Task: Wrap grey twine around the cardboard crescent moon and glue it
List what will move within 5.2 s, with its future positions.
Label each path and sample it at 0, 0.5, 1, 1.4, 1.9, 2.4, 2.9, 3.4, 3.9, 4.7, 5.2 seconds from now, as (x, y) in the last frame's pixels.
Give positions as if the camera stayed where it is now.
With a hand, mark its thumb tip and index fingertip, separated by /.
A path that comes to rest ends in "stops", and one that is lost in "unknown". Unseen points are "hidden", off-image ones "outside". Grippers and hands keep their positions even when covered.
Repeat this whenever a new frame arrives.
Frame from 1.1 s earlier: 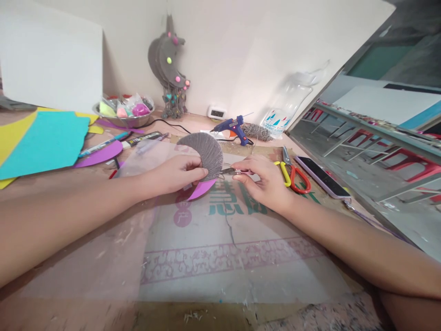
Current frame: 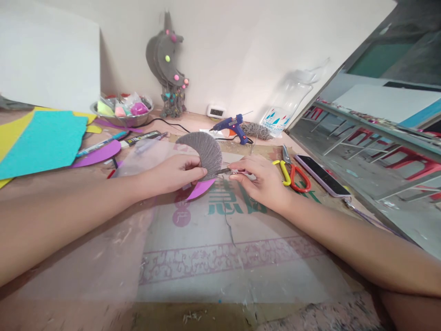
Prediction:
twine-wrapped cardboard crescent moon: (210, 158) (211, 157) (210, 157) (210, 158) (211, 158) (211, 158) (210, 158) (211, 156) (218, 157) stops
small metal craft knife: (232, 171) (232, 173) (231, 176) (229, 172) (230, 175) (233, 173) (230, 171) (242, 183) (243, 173) stops
left hand: (207, 172)/(192, 178) (206, 171)/(193, 179) (208, 171)/(194, 180) (208, 172)/(193, 180) (209, 172)/(194, 180) (209, 172)/(193, 179) (212, 172)/(195, 181) (211, 171)/(194, 179) (214, 179)/(195, 184) stops
right hand: (232, 176)/(230, 170) (233, 180)/(229, 170) (232, 179)/(229, 173) (230, 179)/(227, 171) (231, 179)/(227, 173) (232, 177)/(230, 170) (230, 177)/(229, 169) (230, 181)/(231, 181) (224, 171)/(225, 176) (223, 172)/(225, 176) (226, 169)/(225, 173)

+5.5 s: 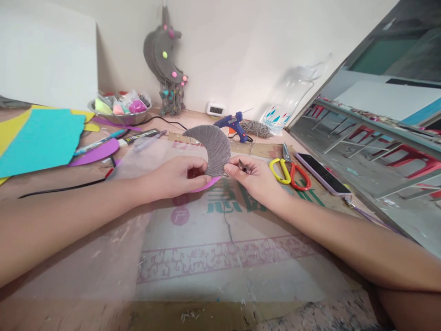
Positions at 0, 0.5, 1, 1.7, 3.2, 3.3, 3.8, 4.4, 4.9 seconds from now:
small metal craft knife: (245, 170) (244, 172) (242, 172) (233, 168) (224, 172) stops
right hand: (224, 166)/(225, 173) (222, 169)/(224, 174) (222, 170)/(223, 175) (233, 173)/(228, 163) (230, 175)/(227, 168) (231, 175)/(229, 168) (228, 177)/(227, 168) stops

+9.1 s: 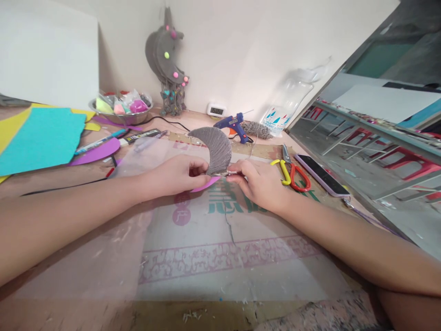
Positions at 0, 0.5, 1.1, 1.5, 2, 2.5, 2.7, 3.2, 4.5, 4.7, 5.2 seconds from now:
small metal craft knife: (225, 173) (225, 173) (225, 174) (224, 173) (223, 173) (223, 174) (233, 169) (244, 165) (247, 165) (247, 165) (242, 168)
left hand: (212, 180)/(197, 183) (215, 180)/(198, 183) (211, 181)/(197, 183) (213, 180)/(200, 185) (216, 181)/(200, 185) (214, 182)/(201, 185) (214, 180)/(198, 182) (219, 182)/(197, 182) (213, 176)/(206, 184) (207, 170)/(205, 181) (216, 175)/(201, 183)
right hand: (228, 179)/(231, 172) (227, 179)/(231, 170) (226, 180)/(230, 173) (227, 179)/(231, 170) (226, 180)/(229, 171) (227, 180)/(229, 172) (229, 179)/(234, 162) (230, 164)/(239, 175) (233, 163)/(240, 174) (233, 162)/(241, 174) (228, 167)/(230, 172)

